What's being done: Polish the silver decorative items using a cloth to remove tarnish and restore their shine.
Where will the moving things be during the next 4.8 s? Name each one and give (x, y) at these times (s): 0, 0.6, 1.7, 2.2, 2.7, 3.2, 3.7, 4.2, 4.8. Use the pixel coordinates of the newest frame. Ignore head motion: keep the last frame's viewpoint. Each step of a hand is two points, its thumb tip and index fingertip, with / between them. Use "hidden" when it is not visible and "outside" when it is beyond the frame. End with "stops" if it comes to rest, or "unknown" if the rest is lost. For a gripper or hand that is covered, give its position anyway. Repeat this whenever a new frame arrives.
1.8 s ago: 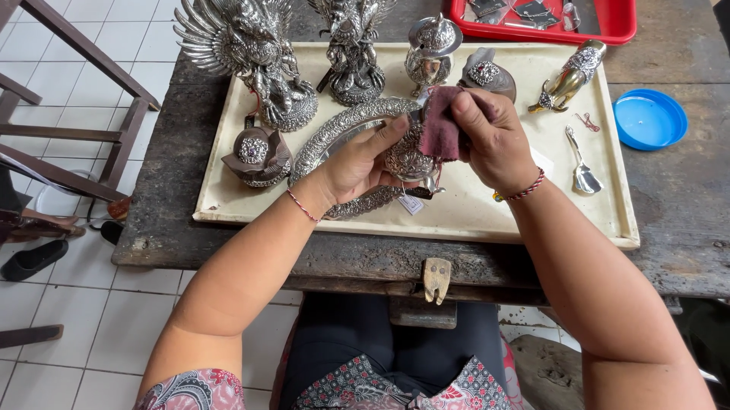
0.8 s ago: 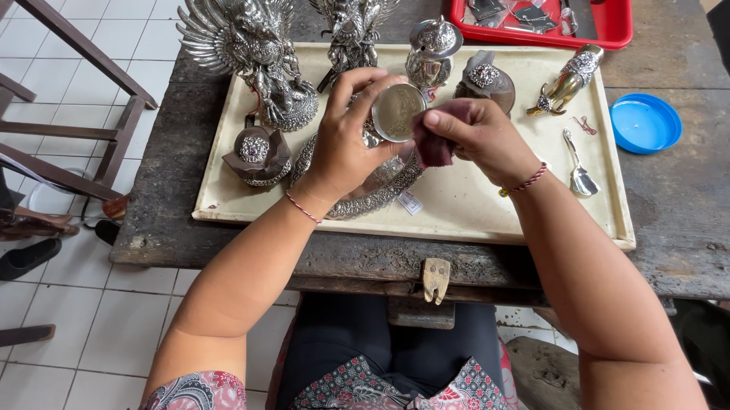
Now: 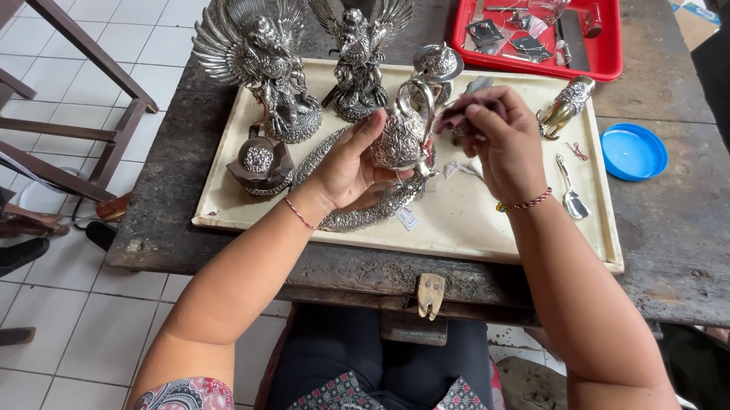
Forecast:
embossed silver pitcher: (403, 137) (402, 141) (391, 124) (403, 142) (411, 163) (401, 159) (408, 154) (415, 140) (411, 137)
maroon polishing cloth: (461, 114) (450, 118) (442, 140) (439, 157) (447, 183) (447, 186) (452, 182) (456, 168) (458, 165)
left hand: (380, 117)/(402, 125) (401, 129)/(405, 126) (410, 147)/(384, 97) (421, 159)/(408, 107) (425, 187)/(418, 132) (417, 189)/(406, 139) (422, 183)/(411, 129) (430, 166)/(416, 111) (425, 165)/(413, 121)
right hand: (468, 108)/(469, 100) (487, 114)/(461, 107) (466, 127)/(435, 124) (433, 144)/(434, 146) (437, 176)/(446, 194) (452, 175)/(457, 202) (446, 172)/(450, 189) (454, 151)/(461, 184) (471, 162)/(458, 182)

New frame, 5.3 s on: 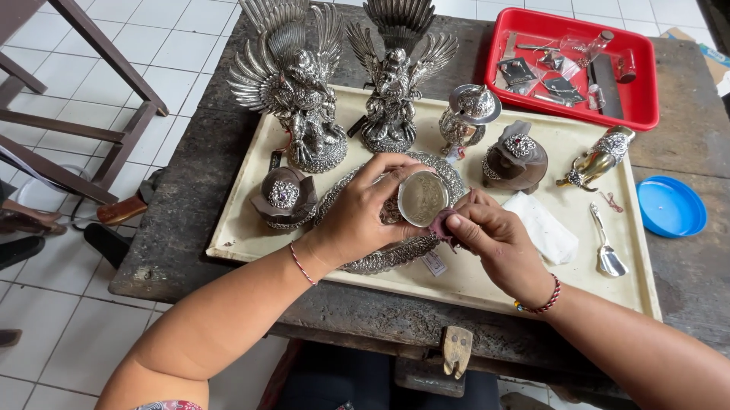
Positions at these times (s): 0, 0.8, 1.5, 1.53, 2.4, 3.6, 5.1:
maroon polishing cloth: (445, 225) (447, 234) (448, 225) (449, 229) (457, 225) (454, 222) (458, 232)
left hand: (431, 230)/(426, 169) (433, 238)/(429, 174) (414, 223)/(422, 187) (413, 220)/(426, 187) (425, 223)/(426, 178) (430, 228)/(420, 166) (429, 229)/(419, 158)
right hand: (447, 217)/(449, 242) (455, 225)/(457, 249) (464, 233)/(450, 239) (459, 238)/(446, 240) (461, 228)/(463, 242) (463, 229)/(462, 241) (467, 230)/(456, 246)

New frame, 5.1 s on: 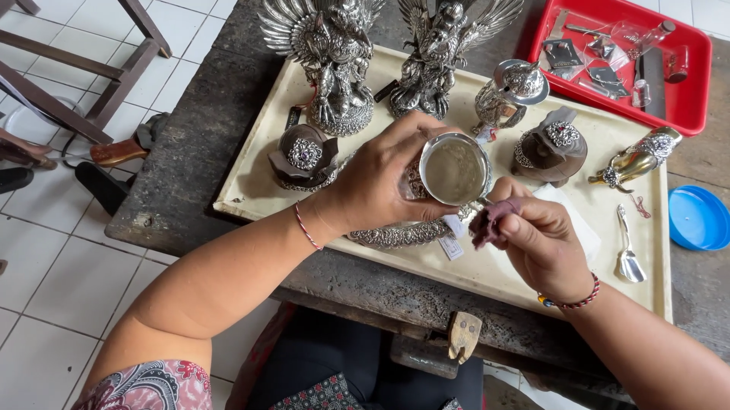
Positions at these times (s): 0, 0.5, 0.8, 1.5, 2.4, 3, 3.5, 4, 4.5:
embossed silver pitcher: (447, 173) (454, 201) (451, 173) (454, 203) (460, 195) (453, 179) (451, 169) (453, 168) (450, 174)
maroon polishing cloth: (492, 221) (471, 218) (500, 210) (492, 211) (496, 212) (511, 216) (507, 198) (497, 202) (481, 205)
left hand: (459, 213)/(460, 134) (451, 212)/(487, 167) (467, 209)/(459, 141) (462, 176)/(462, 172) (468, 188)/(469, 156) (461, 215)/(466, 132) (464, 205)/(466, 118) (462, 202)/(466, 119) (458, 204)/(467, 131)
right hand: (504, 220)/(486, 235) (470, 214)/(473, 235) (509, 207)/(489, 213) (494, 204)/(484, 217) (490, 214)/(505, 213) (504, 213)/(497, 224) (499, 204)/(489, 200) (485, 210)/(493, 219) (476, 200)/(472, 215)

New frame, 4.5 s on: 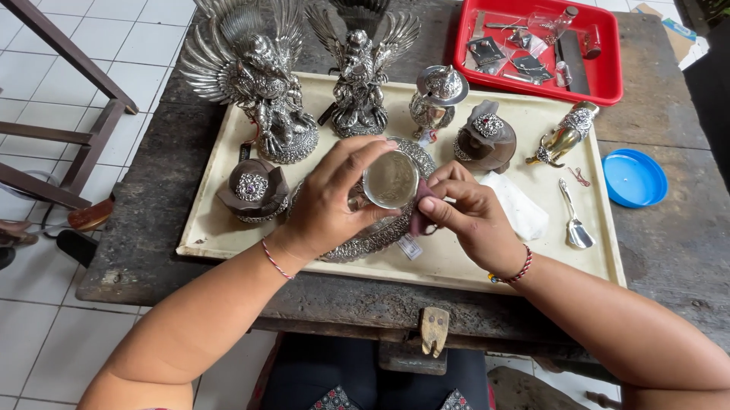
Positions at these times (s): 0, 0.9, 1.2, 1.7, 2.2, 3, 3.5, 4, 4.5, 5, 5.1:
embossed silver pitcher: (387, 182) (389, 190) (383, 178) (376, 164) (395, 198) (401, 197) (392, 181) (392, 173) (399, 154) (390, 176) (400, 171)
maroon polishing cloth: (425, 205) (414, 231) (418, 211) (427, 201) (427, 229) (434, 222) (439, 198) (424, 172) (411, 141) (405, 145) (418, 137)
left hand: (403, 208)/(391, 141) (401, 211)/(398, 150) (398, 206)/(383, 138) (382, 186)/(365, 127) (407, 227)/(404, 159) (411, 227)/(409, 159) (381, 170)/(407, 160) (404, 173)/(402, 152) (385, 126)/(413, 150) (373, 138)/(404, 127) (383, 143)/(415, 132)
right hand: (419, 202)/(420, 216) (409, 211)/(415, 231) (419, 205)/(409, 225) (432, 194)/(428, 203) (415, 210)/(432, 240) (420, 203)/(431, 220) (428, 205)/(446, 193) (411, 181)/(424, 173) (414, 133)/(428, 145) (410, 142)/(427, 152) (429, 131)/(442, 148)

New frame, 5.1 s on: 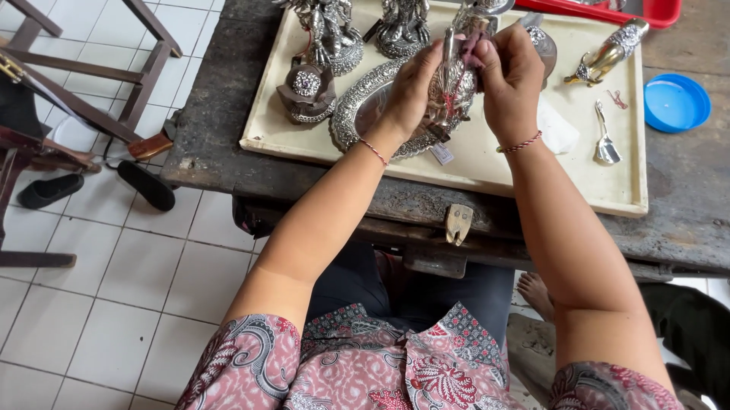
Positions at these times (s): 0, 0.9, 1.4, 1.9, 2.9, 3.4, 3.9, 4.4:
embossed silver pitcher: (452, 75) (469, 65) (485, 60) (645, 3) (591, 19) (584, 22) (602, 16) (602, 16)
maroon polishing cloth: (471, 48) (498, 44) hidden hidden hidden hidden hidden hidden
gold and silver horn-shaped ornament: (610, 52) (610, 52) (610, 52) (610, 52) (622, 50) (654, 42) (573, 38) (460, 61)
left hand: (436, 48)/(468, 42) (452, 44)/(471, 61) (494, 85)/(475, 17) (473, 52)/(476, 30) (477, 59)/(484, 55) (478, 61)/(484, 55) (480, 78)/(485, 56) (472, 61)/(471, 30)
right hand: (483, 41)/(494, 61) (511, 33)/(513, 53) (494, 93)/(507, 64) outside/(728, 13) (632, 20)/(656, 14) (650, 33)/(681, 9) (558, 40)/outside (511, 37)/(517, 6)

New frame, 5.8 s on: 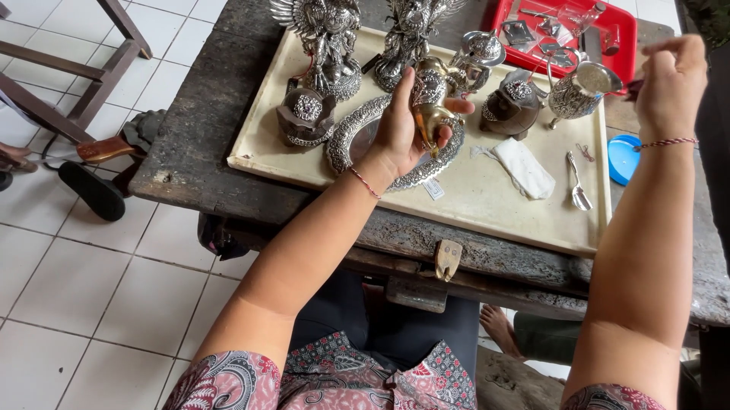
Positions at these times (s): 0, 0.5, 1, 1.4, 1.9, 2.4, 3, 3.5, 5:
maroon polishing cloth: (634, 89) (485, 78) (471, 98) (455, 112) (462, 104) (458, 97) (450, 114) (455, 115) (449, 119)
gold and silver horn-shaped ornament: (429, 100) (450, 106) (455, 117) (450, 120) (451, 124) (445, 123) (437, 123) (431, 121) (430, 118)
left hand: (410, 68)/(452, 85) (446, 81)/(461, 71) (455, 87)/(477, 64) (445, 90)/(463, 69) (445, 96)/(464, 86) (447, 89)/(451, 71) (437, 84)/(452, 65) (433, 71)/(454, 70) (433, 75)/(455, 61)
right hand: (650, 68)/(645, 54) (488, 68)/(498, 58) (468, 79)/(471, 68) (452, 95)/(455, 80) (463, 84)/(460, 92) (462, 78)/(454, 77) (454, 104)/(443, 99) (457, 101)/(446, 100) (449, 106)/(444, 92)

